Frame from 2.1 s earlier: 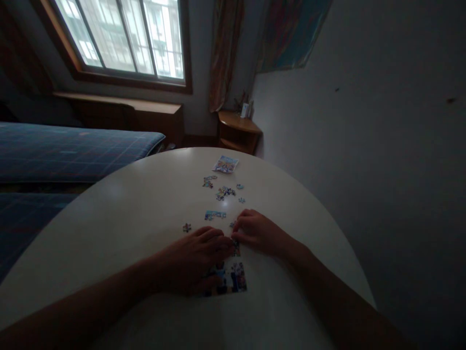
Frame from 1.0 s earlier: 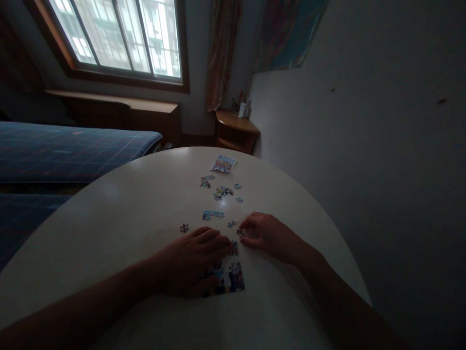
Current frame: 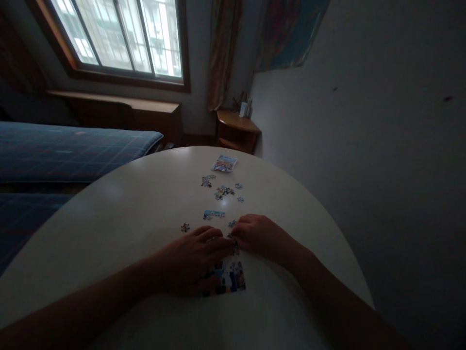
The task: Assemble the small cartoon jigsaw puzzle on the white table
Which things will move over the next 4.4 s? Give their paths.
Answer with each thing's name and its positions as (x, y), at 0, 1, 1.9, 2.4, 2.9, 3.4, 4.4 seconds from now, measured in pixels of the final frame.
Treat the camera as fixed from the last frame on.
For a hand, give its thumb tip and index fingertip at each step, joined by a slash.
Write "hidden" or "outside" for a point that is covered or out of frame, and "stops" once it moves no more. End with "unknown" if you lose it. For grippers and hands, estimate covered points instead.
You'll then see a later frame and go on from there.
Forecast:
left hand: (219, 280)/(239, 253) (219, 280)/(240, 253) (220, 281)/(240, 253) (222, 283)/(240, 253) (223, 281)/(239, 253) (213, 252)/(222, 242) (207, 240)/(213, 241)
right hand: (236, 239)/(233, 239) (239, 240)/(236, 238) (236, 235)/(232, 236) (238, 235)/(231, 238) (239, 228)/(233, 223) (235, 227)/(234, 225) (230, 227)/(231, 226)

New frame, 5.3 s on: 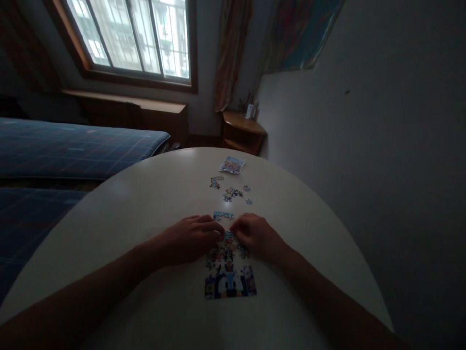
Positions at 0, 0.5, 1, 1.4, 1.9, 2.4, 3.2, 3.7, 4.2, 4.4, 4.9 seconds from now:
reddish patterned jigsaw piece: hidden (195, 227) (200, 218) hidden hidden hidden hidden hidden hidden hidden hidden
light blue jigsaw piece: (249, 202) (249, 202) (249, 202) (247, 211) (241, 219) (233, 218) (233, 216) (235, 217) (234, 216) (236, 217) (237, 220)
left hand: (216, 243)/(222, 244) (194, 230)/(197, 222) (197, 214)/(204, 217) (209, 225)/(216, 221) (213, 235)/(224, 224) (217, 233)/(229, 220) (217, 237)/(230, 223) (219, 238)/(231, 224) (219, 239)/(231, 224) (218, 238)/(230, 224) (217, 232)/(227, 219)
right hand: (238, 233)/(231, 233) (234, 233)/(233, 233) (254, 210)/(254, 196) (250, 213)/(247, 209) (245, 219)/(240, 218) (235, 215)/(233, 206) (237, 217)/(233, 207) (239, 215)/(235, 204) (239, 212)/(236, 204) (240, 214)/(236, 204) (249, 206)/(247, 198)

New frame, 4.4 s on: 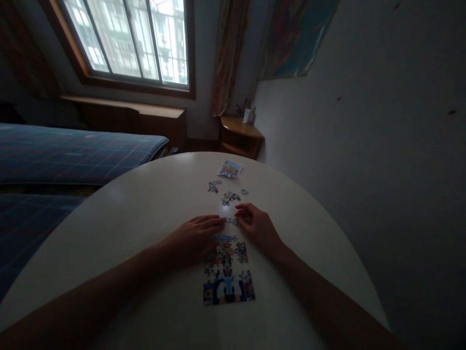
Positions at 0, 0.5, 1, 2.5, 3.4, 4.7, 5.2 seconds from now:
blue and white jigsaw piece: (244, 192) (244, 192) (245, 193) hidden (249, 220) stops
dark cartoon jigsaw piece: hidden (237, 197) (237, 197) (237, 197) (240, 198) (231, 234) (231, 236)
left hand: (217, 242)/(229, 228) (216, 236)/(225, 223) (212, 226)/(218, 216) (215, 243)/(229, 227) (214, 242)/(228, 228) (225, 236)/(228, 232) (224, 237)/(230, 236)
right hand: (239, 218)/(234, 208) (247, 210)/(245, 202) (247, 195)/(246, 194) (236, 217)/(229, 216) (242, 203)/(240, 196) (234, 235)/(233, 233) (233, 242)/(231, 233)

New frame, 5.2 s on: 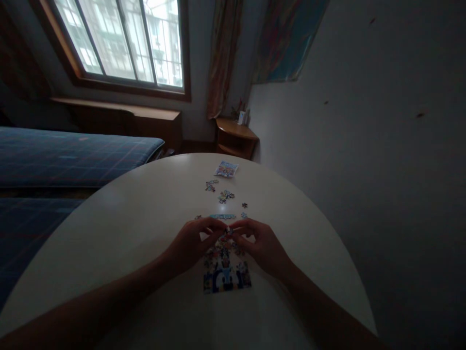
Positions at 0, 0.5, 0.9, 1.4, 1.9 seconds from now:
dark cartoon jigsaw piece: (229, 230) (236, 243) (233, 256) stops
left hand: (221, 231)/(227, 230) (221, 256)/(229, 257) (219, 306)/(222, 302) (217, 300)/(223, 294) (217, 303)/(221, 296)
right hand: (230, 235)/(229, 228) (237, 247)/(238, 249) (236, 256)/(235, 257) stops

